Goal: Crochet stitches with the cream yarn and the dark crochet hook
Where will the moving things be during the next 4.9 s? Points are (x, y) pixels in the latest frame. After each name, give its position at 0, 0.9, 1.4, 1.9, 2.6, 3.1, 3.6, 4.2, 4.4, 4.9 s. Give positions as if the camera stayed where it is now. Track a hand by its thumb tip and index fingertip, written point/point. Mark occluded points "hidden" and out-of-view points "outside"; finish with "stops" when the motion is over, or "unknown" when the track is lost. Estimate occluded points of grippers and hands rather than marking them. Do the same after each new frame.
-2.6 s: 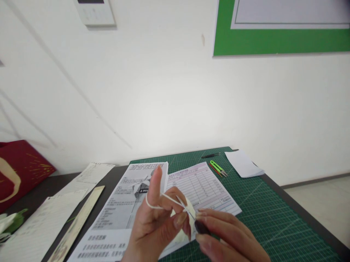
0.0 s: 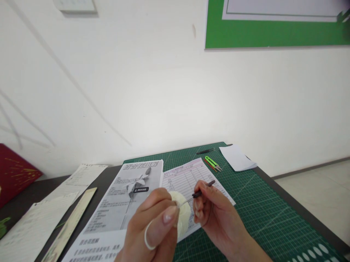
dark crochet hook: (198, 194) (205, 194) (217, 196) (232, 201) (200, 192) (201, 190) (202, 187) (206, 193) (204, 194) (201, 192)
cream yarn crochet piece: (177, 207) (178, 207) (180, 207) (182, 204) (186, 201) (189, 199) (187, 195) (186, 201) (184, 204) (179, 198)
left hand: (173, 219)/(187, 208) (166, 213)/(179, 218) (174, 214)/(188, 224) unknown
right hand: (199, 183)/(196, 191) (207, 180)/(207, 194) (218, 185)/(218, 200) (230, 197)/(225, 204) (198, 192)/(193, 189) (193, 188)/(185, 190) (194, 187)/(186, 188) (196, 194)/(192, 197) (195, 197)/(191, 199) (195, 187)/(193, 190)

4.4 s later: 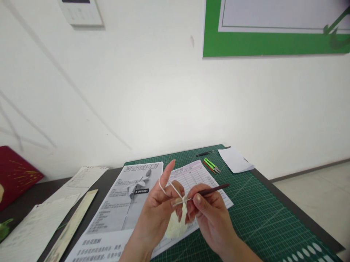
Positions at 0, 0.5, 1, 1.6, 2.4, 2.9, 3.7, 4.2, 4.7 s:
dark crochet hook: (202, 194) (200, 192) (197, 191) (192, 190) (190, 189) (198, 186) (205, 219) (194, 202) (198, 197)
cream yarn crochet piece: (184, 202) (179, 197) (175, 196) (171, 193) (175, 195) (177, 190) (181, 198) (173, 205) (172, 220)
left hand: (179, 198)/(172, 163) (180, 200)/(177, 170) (178, 196)/(173, 164) (170, 196)/(170, 164) (170, 195)/(166, 159) (172, 192)/(157, 162) (175, 191)/(144, 165) (167, 205)/(164, 160) (165, 218)/(166, 162)
right hand: (194, 196)/(190, 198) (194, 187)/(192, 190) (190, 191)/(192, 191) (192, 188)/(192, 192) (194, 184)/(193, 188) (200, 187)/(199, 184) (197, 211)/(192, 203) (195, 208)/(194, 200) (206, 192)/(202, 194)

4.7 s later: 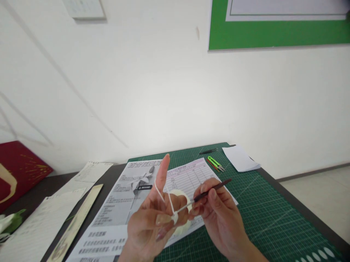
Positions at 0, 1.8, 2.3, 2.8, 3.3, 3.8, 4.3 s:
dark crochet hook: (202, 195) hidden (187, 226) (192, 217) (234, 226) (223, 204) (208, 191)
cream yarn crochet piece: (175, 218) (177, 209) (175, 201) (177, 201) (177, 204) (175, 211) (181, 207)
left hand: (169, 215)/(169, 159) (168, 207)/(171, 158) (168, 199)/(154, 158) (171, 197)/(158, 158) (172, 202)/(168, 157) (171, 210)/(175, 160) (180, 208)/(166, 162)

